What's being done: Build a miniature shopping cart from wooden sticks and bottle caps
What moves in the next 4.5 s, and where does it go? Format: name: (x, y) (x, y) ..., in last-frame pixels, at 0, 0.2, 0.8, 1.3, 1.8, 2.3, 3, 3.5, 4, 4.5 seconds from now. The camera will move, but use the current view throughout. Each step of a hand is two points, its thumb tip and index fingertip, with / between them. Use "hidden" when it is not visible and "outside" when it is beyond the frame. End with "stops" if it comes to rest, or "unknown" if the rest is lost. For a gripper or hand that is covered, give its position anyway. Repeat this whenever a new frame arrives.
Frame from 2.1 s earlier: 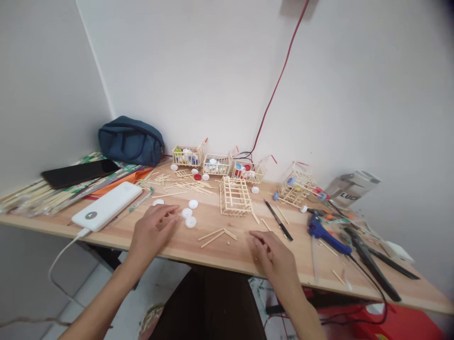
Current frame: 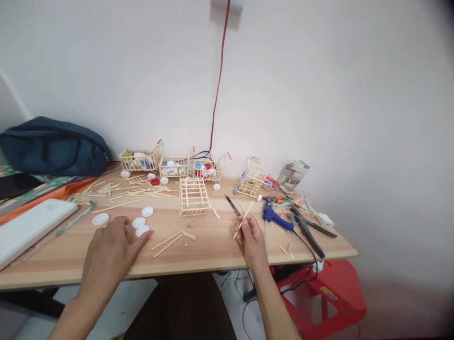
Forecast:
white bottle cap: (143, 231) (143, 231) (142, 230) (136, 231) (153, 240) (156, 238) (145, 241) (143, 244) (140, 236) (142, 244)
white bottle cap: (138, 223) (138, 223) (138, 223) (138, 223) (163, 245) stops
wooden stick: (243, 220) (240, 218) (235, 220) (231, 214) (87, 275) (103, 259) (66, 265) (70, 265) (67, 267) (69, 278)
left hand: (147, 231)/(132, 226) (150, 232)/(134, 226) (147, 232)/(132, 233) (143, 233)/(135, 229) (151, 248)/(153, 233) (155, 246)/(156, 233) (145, 245)/(147, 235) (144, 248)/(151, 236) (141, 243)/(141, 226) (143, 250)/(146, 229)
right hand: (244, 219)/(239, 221) (240, 220)/(234, 223) (238, 221)/(232, 223) (240, 221)/(235, 225) (191, 256)/(186, 257) (182, 249)/(178, 249) (170, 247)/(173, 263) (170, 246)/(167, 252) (170, 248)/(165, 249) (173, 251)/(168, 257)

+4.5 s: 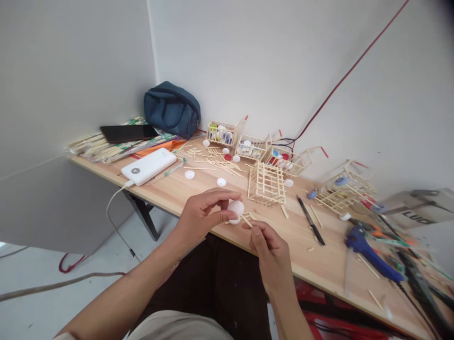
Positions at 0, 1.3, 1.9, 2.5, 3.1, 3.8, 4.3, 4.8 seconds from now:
white bottle cap: (236, 209) (249, 241) (235, 222) (239, 227) (243, 238) (251, 234) (253, 240) (253, 240)
wooden stick: (248, 223) (236, 228) (253, 239) (252, 242) (248, 247) hidden hidden hidden
left hand: (238, 215)/(241, 197) (261, 260)/(253, 241) (237, 229)/(244, 216) (246, 244)/(248, 224) (252, 253)/(249, 236) (252, 242)/(251, 227) (256, 250)/(258, 236) (254, 247)/(258, 236)
right hand: (254, 227)/(243, 229) (252, 242)/(249, 261) (267, 253)/(254, 248) (263, 251)/(252, 253) (258, 253)/(246, 251) (260, 243)/(248, 244) (258, 246)/(248, 243) (253, 241)/(250, 259)

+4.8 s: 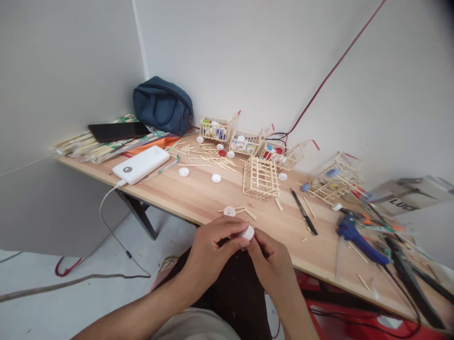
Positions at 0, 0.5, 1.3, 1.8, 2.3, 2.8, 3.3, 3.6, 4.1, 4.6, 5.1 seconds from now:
white bottle cap: (247, 233) (245, 234) (241, 230) (227, 212) (229, 212) (246, 219) (281, 244) (266, 281) (263, 283) (265, 282) (254, 275)
white bottle cap: (229, 212) (229, 212) (229, 212) (229, 212) (229, 212) (229, 212) (229, 209) (237, 209) (241, 212) (244, 215) (245, 215)
wooden stick: hidden (264, 290) (251, 247) (244, 227) (262, 234) (285, 240) (308, 225) (255, 238) (251, 245) (254, 248) (247, 244)
left hand: (248, 240)/(252, 229) (245, 239)/(255, 231) (240, 238)/(241, 230) (227, 215)/(229, 203) (227, 215)/(230, 206) (226, 211)/(232, 200) (229, 217)/(230, 208) (233, 217)/(238, 205) (233, 219)/(246, 207) (235, 218)/(251, 213) (232, 221)/(249, 213)
right hand: (247, 234)/(245, 252) (246, 234)/(244, 256) (241, 231)/(237, 244) (248, 235)/(243, 228) (258, 234)/(250, 227) (275, 236)/(269, 232) (307, 225)/(299, 228) (257, 235)/(250, 244) (251, 238)/(242, 245) (248, 234)/(242, 242) (242, 231)/(239, 241)

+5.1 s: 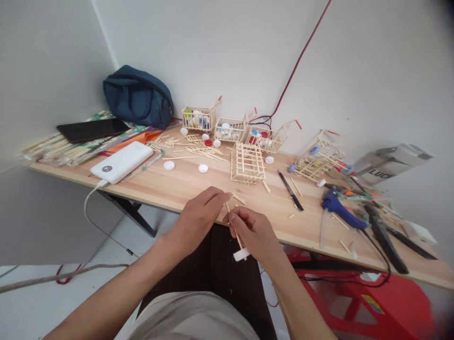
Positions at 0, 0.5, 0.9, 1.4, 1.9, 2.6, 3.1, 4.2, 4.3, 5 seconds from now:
white bottle cap: (241, 254) (244, 251) (246, 254) (247, 262) (263, 267) (252, 262) (252, 261) (251, 231) (250, 230) (262, 222)
white bottle cap: (229, 200) (230, 200) (231, 200) (233, 201) (240, 201) (238, 206) (236, 203) (273, 185) (274, 186) (277, 191)
wooden stick: (234, 227) (236, 226) (238, 228) (239, 231) (250, 233) (241, 220) (241, 222) (261, 209) (261, 209) (269, 207)
left hand: (218, 207)/(233, 198) (220, 209)/(234, 201) (222, 206)/(238, 192) (230, 200)/(226, 201) (236, 204)/(237, 199) (239, 204)/(239, 201) (234, 200)/(237, 198) (253, 235)/(255, 227) (251, 232)/(255, 222) (256, 232)/(255, 220)
right hand: (228, 216)/(226, 225) (229, 212)/(228, 223) (234, 216)/(231, 227) (234, 217)/(229, 229) (245, 216)/(241, 230) (242, 223)/(240, 235) (240, 223)/(238, 235) (264, 200)/(256, 209) (265, 201)/(257, 210) (272, 198)/(269, 204)

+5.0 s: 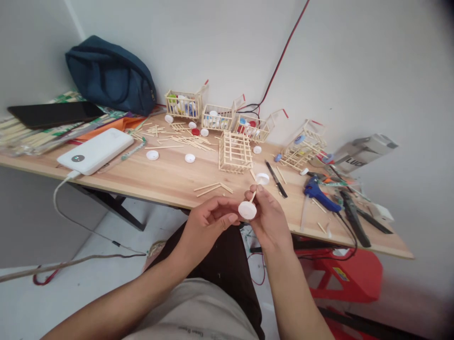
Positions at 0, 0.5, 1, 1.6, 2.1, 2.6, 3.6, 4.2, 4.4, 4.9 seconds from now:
white bottle cap: (247, 210) (243, 211) (240, 215) (234, 224) (230, 229) (238, 230) hidden (277, 190) stops
white bottle cap: (262, 178) (252, 184) (253, 183) (254, 181) (240, 197) (235, 197) (262, 168) (267, 165) stops
wooden stick: (254, 195) (247, 198) (246, 201) (244, 204) (234, 218) (237, 215) (268, 177) (272, 177) stops
left hand: (241, 219)/(240, 208) (245, 215)/(244, 205) (243, 220)/(241, 210) (229, 199)/(232, 190) (244, 206)/(242, 190) (239, 208)/(238, 187) (188, 157)/(189, 153) (189, 157)/(189, 149) (187, 155)/(186, 148) (192, 160)/(192, 150)
right hand: (257, 186)/(254, 193) (248, 190)/(244, 195) unknown

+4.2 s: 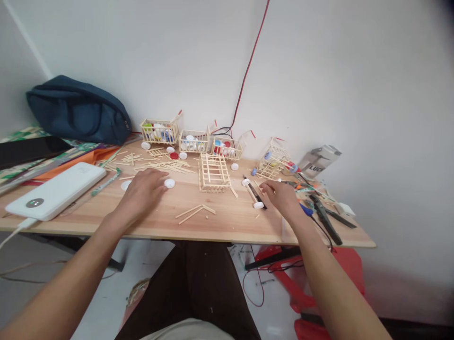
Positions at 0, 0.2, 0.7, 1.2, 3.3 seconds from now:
right hand: (266, 185)/(261, 188) (278, 179)/(274, 175) (305, 183)/(299, 186) (230, 222)/(222, 224) (328, 217)/(323, 220)

